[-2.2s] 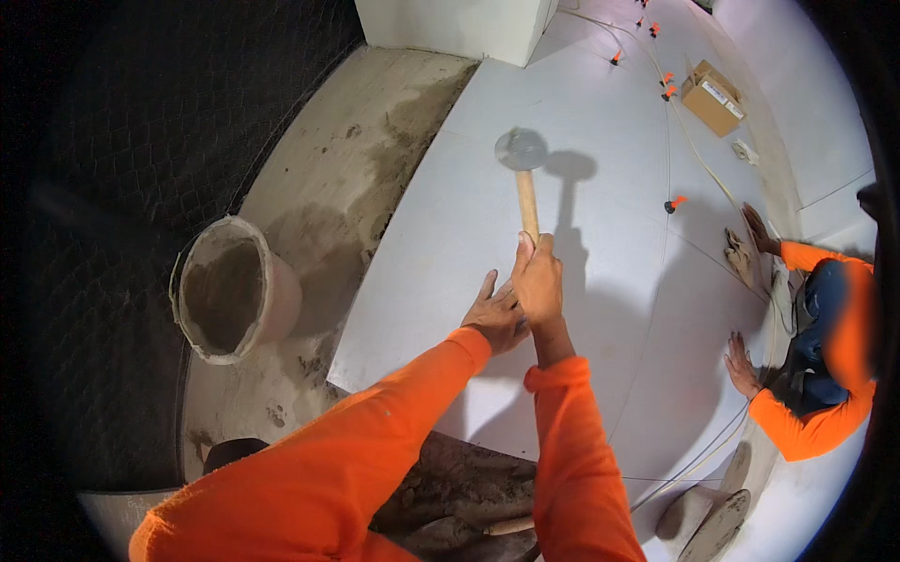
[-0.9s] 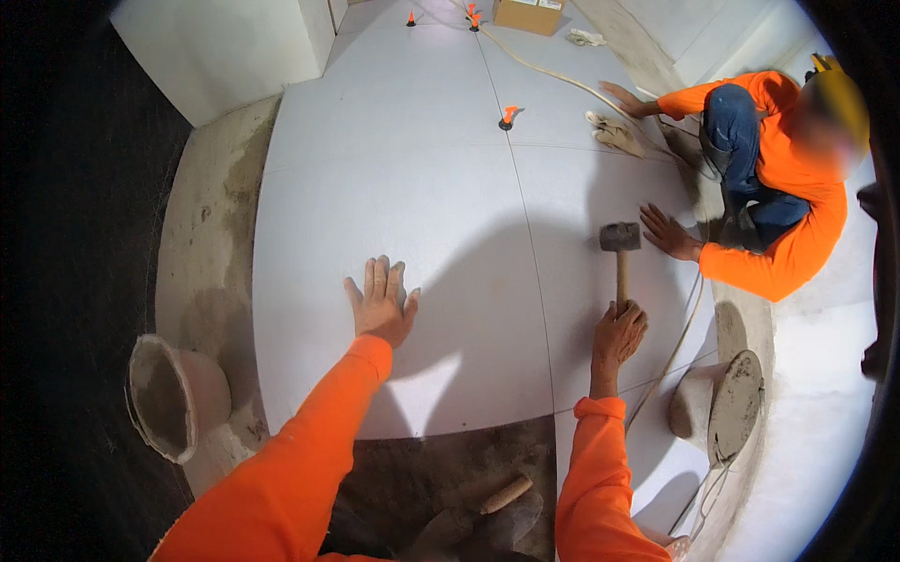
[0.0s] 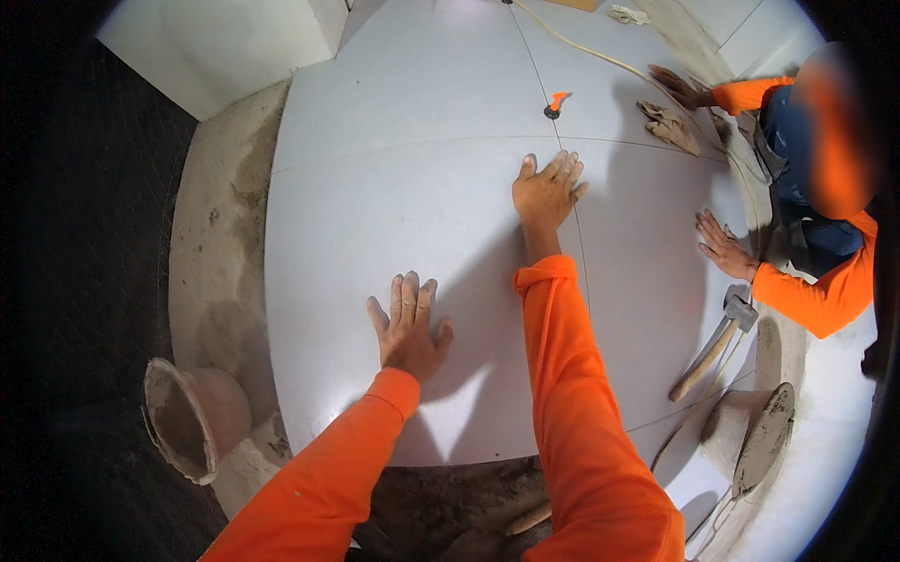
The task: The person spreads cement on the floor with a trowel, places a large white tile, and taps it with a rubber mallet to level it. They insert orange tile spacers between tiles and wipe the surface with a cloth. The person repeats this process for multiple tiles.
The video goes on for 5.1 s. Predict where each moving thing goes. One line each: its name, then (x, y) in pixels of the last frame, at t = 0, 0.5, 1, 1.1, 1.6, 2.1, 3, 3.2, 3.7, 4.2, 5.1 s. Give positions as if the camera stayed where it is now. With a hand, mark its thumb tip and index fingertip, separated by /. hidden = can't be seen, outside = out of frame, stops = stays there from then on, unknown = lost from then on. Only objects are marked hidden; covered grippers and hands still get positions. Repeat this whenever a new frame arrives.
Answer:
cement trowel with wooden handle: (506, 532) (506, 532) (506, 532) (506, 532) (506, 532) (506, 532) (498, 536) (511, 538) (652, 485) (616, 504) (616, 504)
left hand: (445, 321)/(428, 283) (452, 323)/(434, 283) (459, 324)/(445, 287) (459, 324)/(446, 288) (442, 311)/(433, 276) (428, 294)/(422, 261) (421, 352)/(417, 317) (398, 311)/(392, 301) (436, 294)/(432, 266) (400, 347)/(356, 296) (421, 362)/(370, 312)
right hand: (531, 158)/(569, 154) (475, 151)/(508, 132) (280, 193)/(291, 161) (281, 192)/(289, 163) (481, 235)/(502, 203) (574, 427)/(594, 403) (506, 529)/(507, 511) (529, 526)/(530, 511) (640, 490)/(649, 500) (559, 351)/(577, 321) (285, 198)/(294, 165)

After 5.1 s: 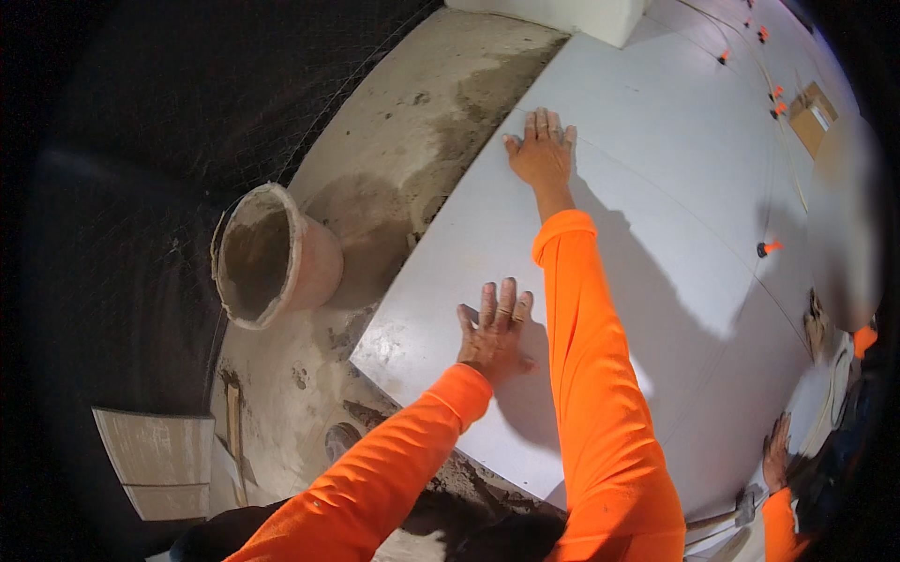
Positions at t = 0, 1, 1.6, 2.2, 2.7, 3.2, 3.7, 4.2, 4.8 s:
left hand: (529, 366)/(522, 294) (522, 360)/(513, 287) (516, 354)/(506, 280) (515, 353)/(506, 279) (509, 354)/(498, 280) (493, 341)/(482, 271) (493, 334)/(479, 265) (491, 338)/(481, 268) (523, 299)/(514, 259)
right hand: (511, 136)/(535, 113) (707, 244)/(729, 234) (730, 284)/(748, 272) (725, 288)/(747, 277) (675, 333)/(708, 320) (561, 397)/(597, 369) (593, 485)/(656, 464) (584, 497)/(648, 468) (598, 432)/(639, 411)

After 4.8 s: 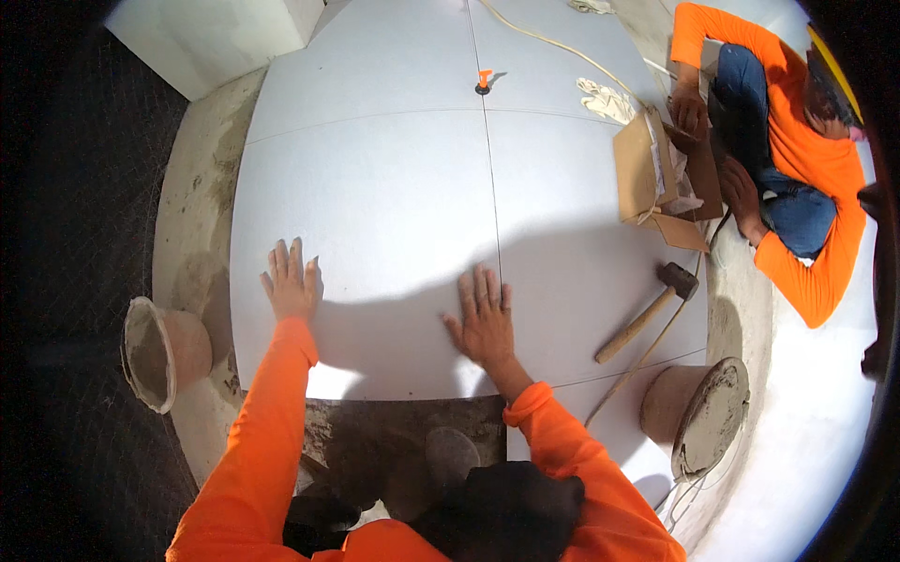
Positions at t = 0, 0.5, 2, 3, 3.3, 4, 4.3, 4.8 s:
right hand: (446, 317)/(466, 277) (447, 137)/(475, 116) (476, 127)/(497, 108) (481, 122)/(497, 103) (483, 125)/(501, 107) (483, 125)/(500, 109) (480, 123)/(500, 105) (475, 124)/(490, 102)

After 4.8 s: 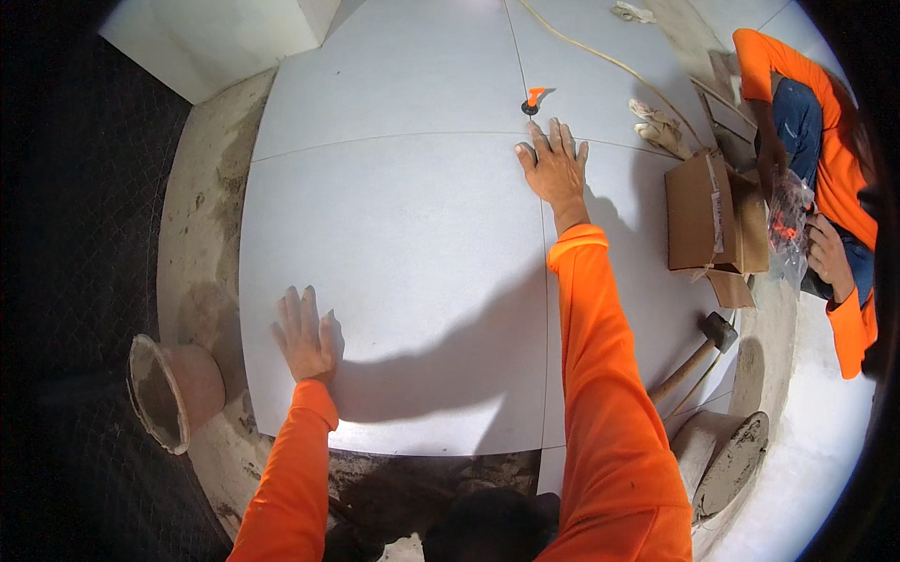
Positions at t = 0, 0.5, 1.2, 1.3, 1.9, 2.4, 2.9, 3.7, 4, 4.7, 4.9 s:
left hand: (327, 319)/(307, 293) (328, 320)/(308, 292) (331, 323)/(310, 295) (332, 324)/(311, 295) (335, 324)/(315, 296) (338, 319)/(317, 294) (332, 326)/(310, 299) (337, 357)/(315, 330) (342, 366)/(317, 340) (355, 385)/(328, 359) (357, 389)/(330, 362)
right hand: (519, 148)/(536, 122) (510, 140)/(532, 117) (469, 94)/(506, 85) (474, 87)/(515, 83) (484, 86)/(523, 84) (415, 127)/(438, 101) (503, 155)/(535, 136) (501, 217)/(522, 187) (565, 346)/(529, 326) (624, 324)/(551, 317) (581, 335)/(517, 314)

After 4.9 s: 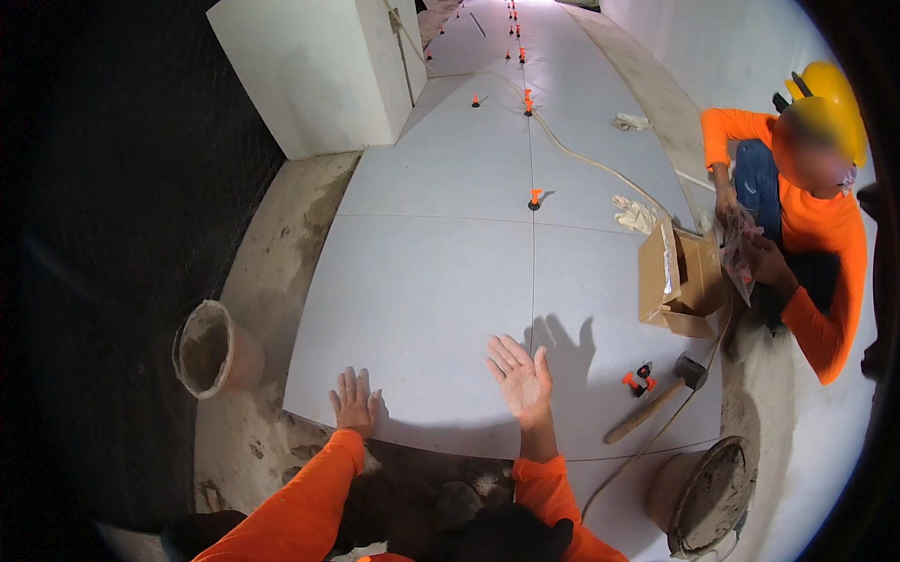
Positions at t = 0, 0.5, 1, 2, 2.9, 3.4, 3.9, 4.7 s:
large white floor tile: (418, 323) (418, 323) (418, 323) (420, 347) (419, 325) (418, 325) (419, 327) (415, 335)
left hand: (377, 394)/(361, 371) (380, 395)/(364, 373) (379, 396)/(365, 374) (304, 429)/(306, 426) (288, 395)/(282, 397) (296, 387)/(282, 401) (293, 387)/(289, 398) (267, 378)/(270, 385)
right hand: (549, 348)/(505, 335) (524, 374)/(541, 356) (524, 376)/(540, 358) (533, 370)/(547, 350) (527, 456)/(521, 458) (530, 452)/(525, 455) (529, 458)/(525, 462) (564, 382)/(573, 400)

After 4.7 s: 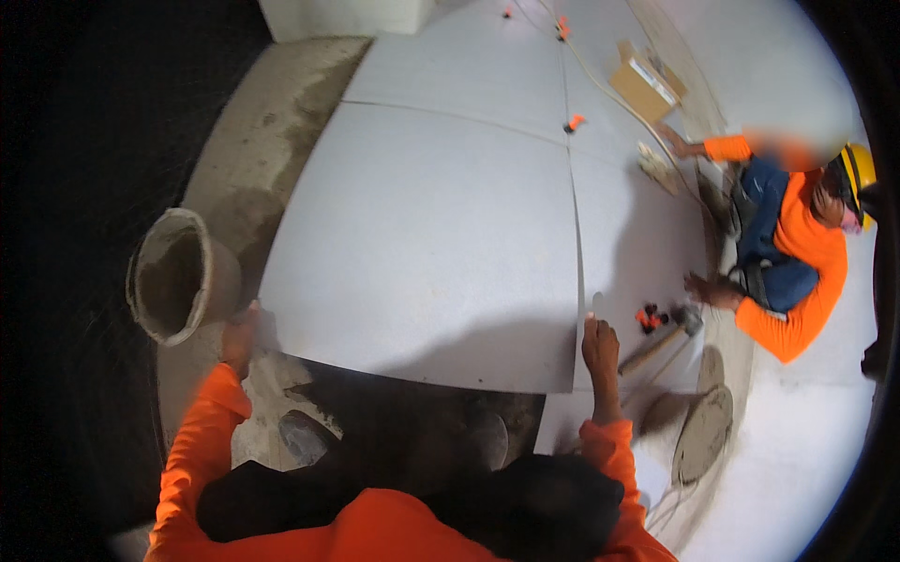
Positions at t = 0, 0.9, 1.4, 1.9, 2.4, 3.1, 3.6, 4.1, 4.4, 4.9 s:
large white floor tile: (436, 246) (412, 261) (225, 331) (176, 484) (205, 480) (93, 472) (88, 402) (105, 383) stops
left hand: (247, 302)/(248, 311) (245, 403)/(256, 422) (252, 536)/(275, 542) outside outside unknown
right hand: (593, 311)/(592, 329) (615, 262)/(604, 279) (317, 106)/(345, 118) (158, 307)/(186, 288) (204, 357)/(226, 338) (84, 293)/(101, 310) (227, 347)/(253, 343) (664, 315)/(647, 323) (539, 462)/(544, 460) (554, 482)/(573, 480)

